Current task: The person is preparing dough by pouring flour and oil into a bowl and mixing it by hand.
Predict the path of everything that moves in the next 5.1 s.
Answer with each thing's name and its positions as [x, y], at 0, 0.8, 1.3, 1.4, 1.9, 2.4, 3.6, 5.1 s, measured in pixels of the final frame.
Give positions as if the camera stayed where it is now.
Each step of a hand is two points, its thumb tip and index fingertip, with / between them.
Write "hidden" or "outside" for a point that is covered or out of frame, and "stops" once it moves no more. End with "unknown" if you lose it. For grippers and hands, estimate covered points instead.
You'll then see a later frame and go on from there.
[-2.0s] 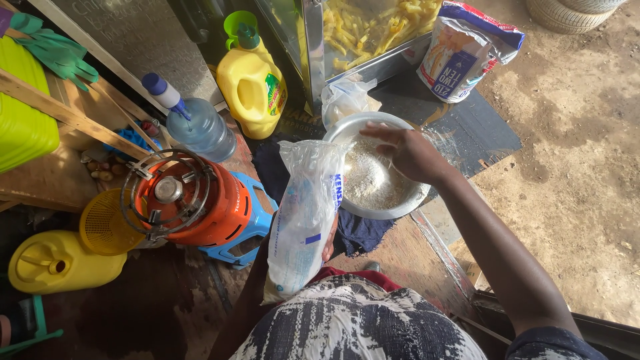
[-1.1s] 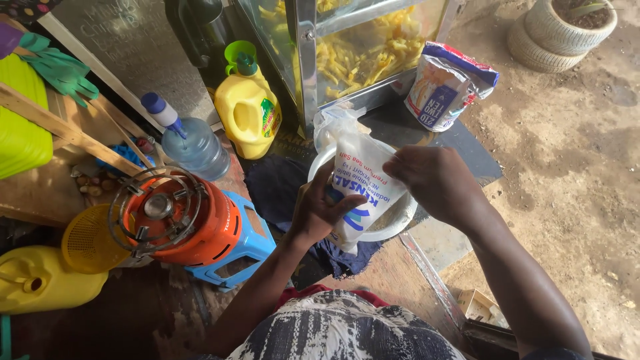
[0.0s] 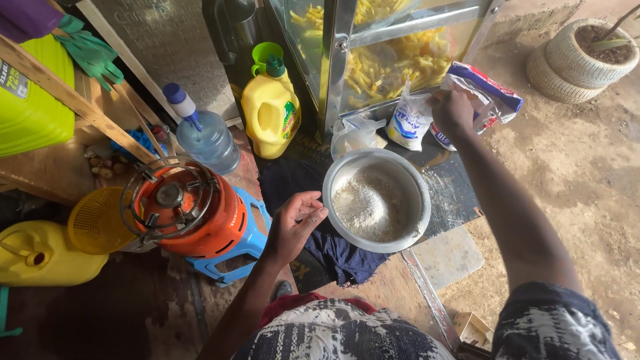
yellow oil jug with green cap: [271, 113] [271, 113] [271, 113] [271, 113] [271, 113] [271, 113] [268, 111] [320, 141]
left hand: [322, 213]/[320, 196] [338, 213]/[333, 197] [332, 196]/[323, 166] [331, 200]/[324, 167] [328, 204]/[318, 171] [325, 204]/[316, 172] [260, 116]/[253, 107] [387, 180]/[398, 168]
right hand: [435, 99]/[428, 100] [418, 139]/[423, 137] [399, 200]/[434, 205] [384, 200]/[426, 201] [397, 174]/[423, 166] [367, 214]/[376, 211] [369, 213]/[370, 209] [375, 215]/[376, 212]

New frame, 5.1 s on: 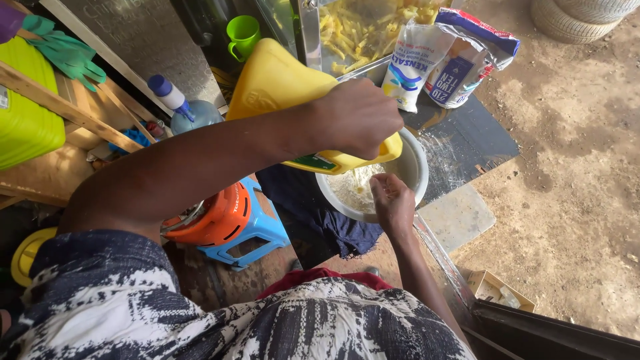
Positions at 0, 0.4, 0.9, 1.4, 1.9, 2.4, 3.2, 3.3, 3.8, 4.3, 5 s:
metal mixing bowl: [373, 175] [373, 173] [372, 170] [372, 173] [372, 172] [367, 167] [364, 165] [364, 165] [365, 164] [366, 167] [325, 186]
yellow oil jug with green cap: [300, 110] [308, 103] [300, 111] [308, 113] [303, 121] [273, 120] [253, 92] stops
left hand: [374, 142]/[386, 129] [381, 128]/[383, 113] [370, 134]/[372, 119] [379, 139]/[383, 123] [369, 138]/[375, 125] [262, 100]/[276, 71] [241, 108]/[210, 96] [283, 130]/[263, 119] [316, 158]/[311, 143] [315, 160]/[310, 145] [285, 197]/[277, 177]
right hand: [372, 182]/[373, 179] [400, 174]/[399, 170] [402, 172]/[398, 169] [401, 171]/[399, 169] [401, 171]/[397, 169] [413, 167]/[410, 163] [353, 164]/[356, 147] [328, 173]/[347, 143] [357, 177]/[362, 168] [355, 181]/[354, 172] [304, 220]/[297, 184]

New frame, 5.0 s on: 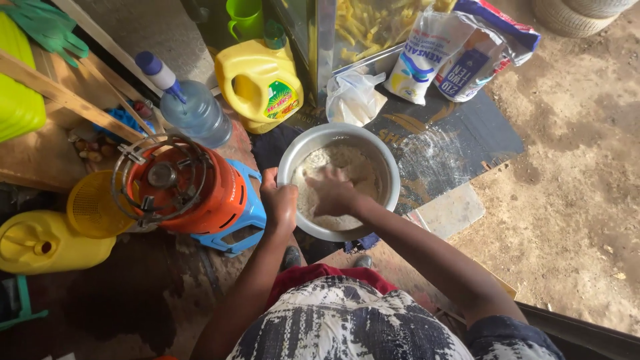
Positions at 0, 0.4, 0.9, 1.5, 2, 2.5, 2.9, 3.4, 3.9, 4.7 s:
metal mixing bowl: [338, 182] [348, 183] [342, 183] [347, 181] stops
left hand: [296, 192]/[287, 170] [302, 193]/[297, 173] [298, 189]/[291, 169] [303, 188]/[297, 169] [306, 188]/[299, 169] [304, 188]/[300, 169] [304, 187]/[299, 169] [304, 189]/[301, 171] [304, 188]/[302, 169] [305, 183]/[301, 164]
right hand: [313, 215]/[307, 177] [344, 191]/[341, 163] [329, 188]/[326, 172] [348, 190]/[341, 176] [332, 201]/[328, 186] [360, 177]/[352, 172] [330, 197]/[334, 188] [362, 209]/[366, 214] [323, 175]/[331, 153] [344, 190]/[346, 174]

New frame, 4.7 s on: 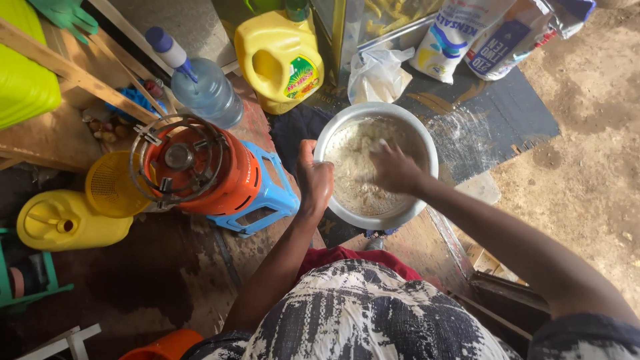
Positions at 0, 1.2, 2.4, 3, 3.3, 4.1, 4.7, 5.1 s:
right hand: [365, 177]/[367, 160] [373, 169]/[364, 167] [363, 184]/[352, 183] [351, 185]/[357, 179] [363, 169]/[363, 167] [379, 159]/[375, 154] [339, 174]/[347, 168] [357, 155]/[353, 144]

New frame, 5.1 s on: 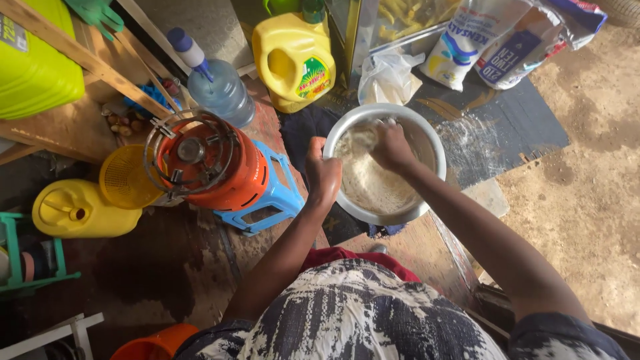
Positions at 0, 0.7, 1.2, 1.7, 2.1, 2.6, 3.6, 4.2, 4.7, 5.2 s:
right hand: [365, 150]/[361, 140] [373, 199]/[370, 174] [374, 155]/[370, 150] [374, 173]/[368, 170] [378, 194]/[385, 165] [379, 158]/[381, 157] [357, 189]/[356, 176] [348, 177]/[345, 164] [388, 164]/[379, 160] [371, 171]/[369, 160]

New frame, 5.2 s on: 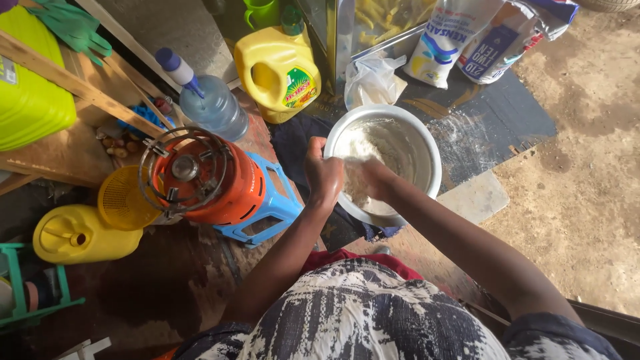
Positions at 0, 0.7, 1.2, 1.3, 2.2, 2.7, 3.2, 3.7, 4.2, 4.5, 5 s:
right hand: [363, 174]/[361, 163] [364, 193]/[352, 194] [361, 179]/[360, 189] [348, 176]/[348, 185] [369, 186]/[356, 182] [365, 197]/[360, 189] [361, 177]/[363, 171] [354, 198]/[346, 189] [363, 185]/[361, 180] [353, 165]/[352, 168] [378, 212]/[383, 211]

